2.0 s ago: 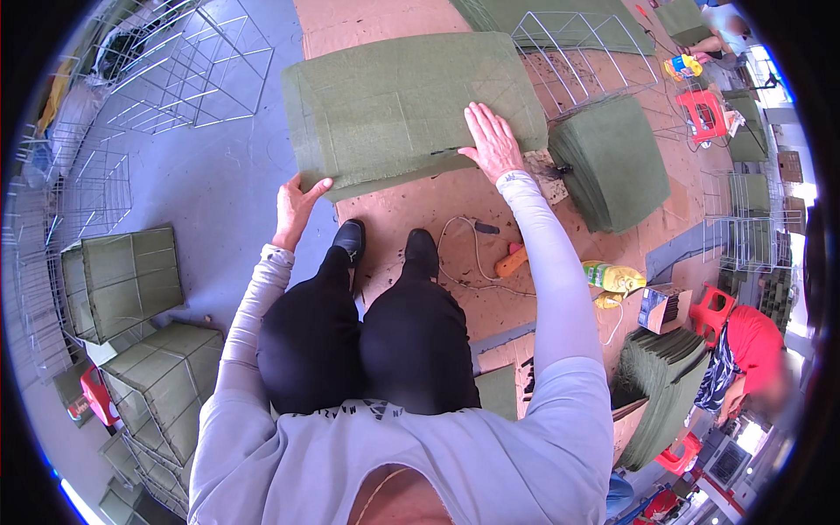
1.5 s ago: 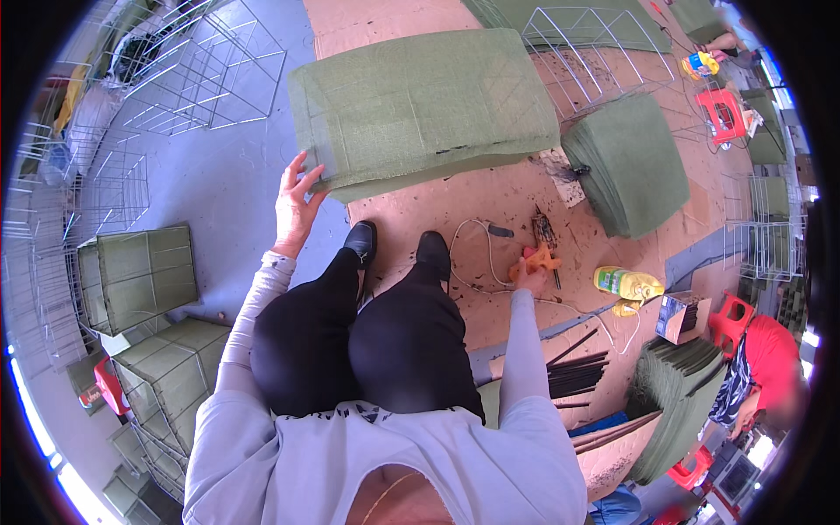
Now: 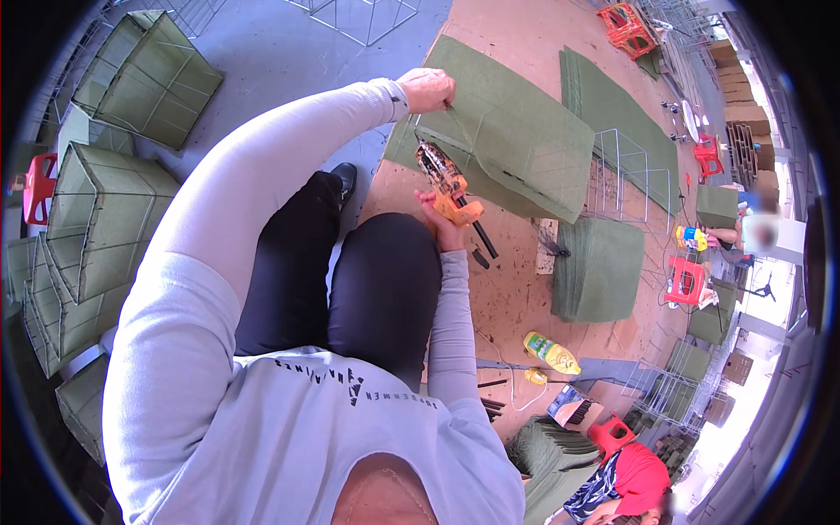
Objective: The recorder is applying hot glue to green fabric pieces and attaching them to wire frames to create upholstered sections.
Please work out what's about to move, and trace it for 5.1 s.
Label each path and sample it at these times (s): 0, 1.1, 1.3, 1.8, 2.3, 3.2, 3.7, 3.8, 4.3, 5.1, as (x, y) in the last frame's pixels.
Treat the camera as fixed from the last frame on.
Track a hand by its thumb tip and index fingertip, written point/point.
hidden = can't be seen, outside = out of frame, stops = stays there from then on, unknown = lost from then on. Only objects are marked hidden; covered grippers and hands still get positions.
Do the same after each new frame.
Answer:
orange hot glue gun: (451, 196) (452, 191) (452, 190) (451, 188) (454, 191) (453, 190) (460, 196) (461, 196) (467, 201) (478, 209)

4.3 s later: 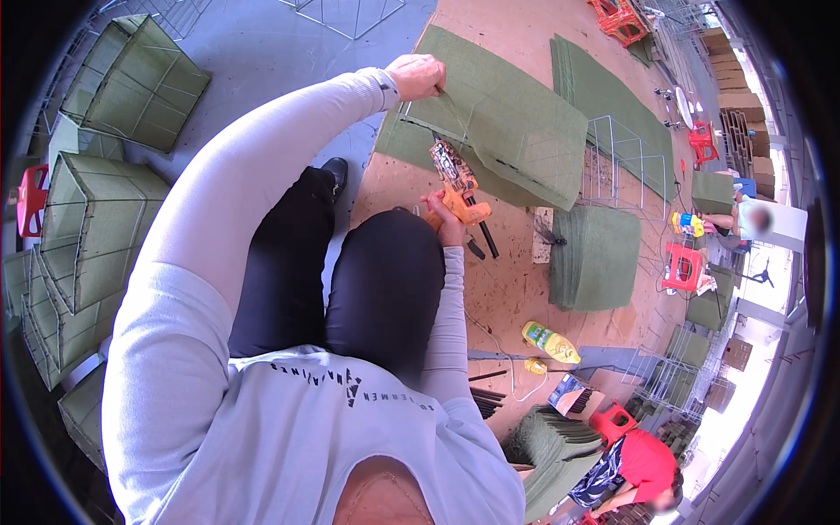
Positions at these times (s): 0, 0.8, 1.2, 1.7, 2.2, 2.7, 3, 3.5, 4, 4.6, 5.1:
orange hot glue gun: (459, 192) (471, 199) (475, 203) (482, 208) (490, 214) (493, 221) (495, 226) (491, 224) (489, 222) (475, 211) (471, 208)
right hand: (433, 197)/(439, 195) (445, 201)/(450, 199) (448, 204)/(454, 201) (456, 208)/(462, 204) (464, 212)/(470, 209) (469, 213)/(476, 210) (476, 215)/(479, 215) (473, 212)/(476, 212) (469, 212)/(473, 209) (449, 208)/(456, 205) (447, 206)/(452, 205)

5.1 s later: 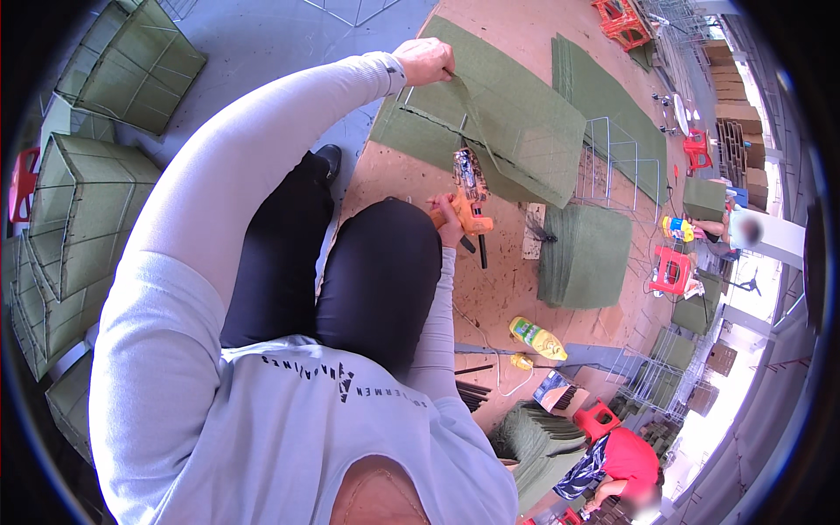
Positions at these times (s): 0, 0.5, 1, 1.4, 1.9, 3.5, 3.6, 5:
orange hot glue gun: (470, 201) (488, 262) (465, 289) (465, 276) stops
green fabric sheet: (508, 113) (509, 113) (505, 115) (504, 114) (499, 114) (499, 121) (499, 122) (489, 124)
left hand: (448, 79)/(445, 72) (422, 94)/(427, 88) (393, 106)/(407, 100) (392, 109)/(406, 103) (400, 108)/(399, 103) (404, 104)/(404, 116) (406, 104)/(406, 117) (380, 145)/(375, 152)
right hand: (442, 197)/(447, 196) (473, 255)/(471, 247) (459, 286)/(450, 280) (525, 215)/(533, 213) (519, 143)/(533, 134) stops

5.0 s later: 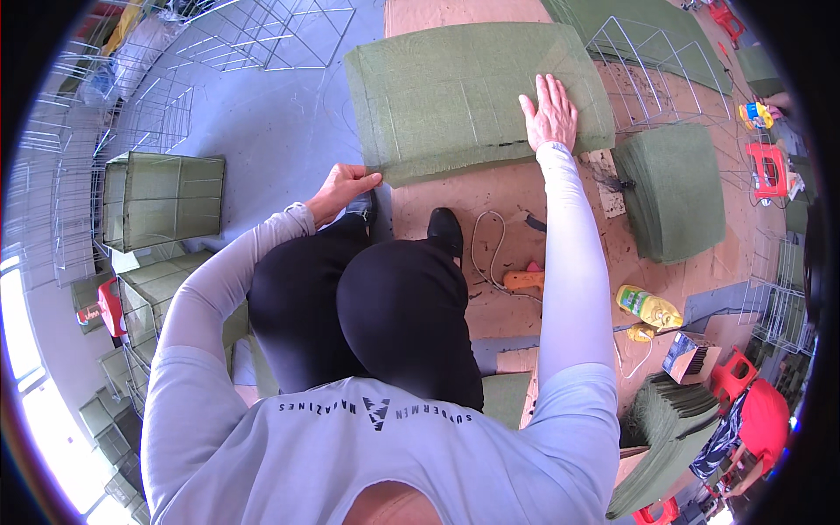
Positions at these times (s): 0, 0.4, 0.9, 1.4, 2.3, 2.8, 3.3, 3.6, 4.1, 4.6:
green fabric sheet: (478, 97) (476, 73) (468, 74) (464, 70) (456, 68) (452, 67) (451, 66) (451, 66) (465, 67) (468, 67)
left hand: (380, 177)/(383, 184) (366, 136)/(374, 136) (378, 151)/(377, 157) (364, 122)/(367, 129) (366, 120)/(364, 124) (366, 122)/(362, 126) (366, 122)/(358, 126) (365, 122)/(363, 121) (352, 113)/(343, 82) (377, 127)/(390, 77)
right hand: (523, 96)/(542, 75) (519, 77)/(542, 61) (519, 78)/(543, 60) (521, 90)/(553, 80) (505, 106)/(522, 100) (382, 127)/(384, 126) (378, 125)/(385, 115) (374, 121)/(383, 117) (372, 121)/(380, 117) (370, 128)/(381, 119)

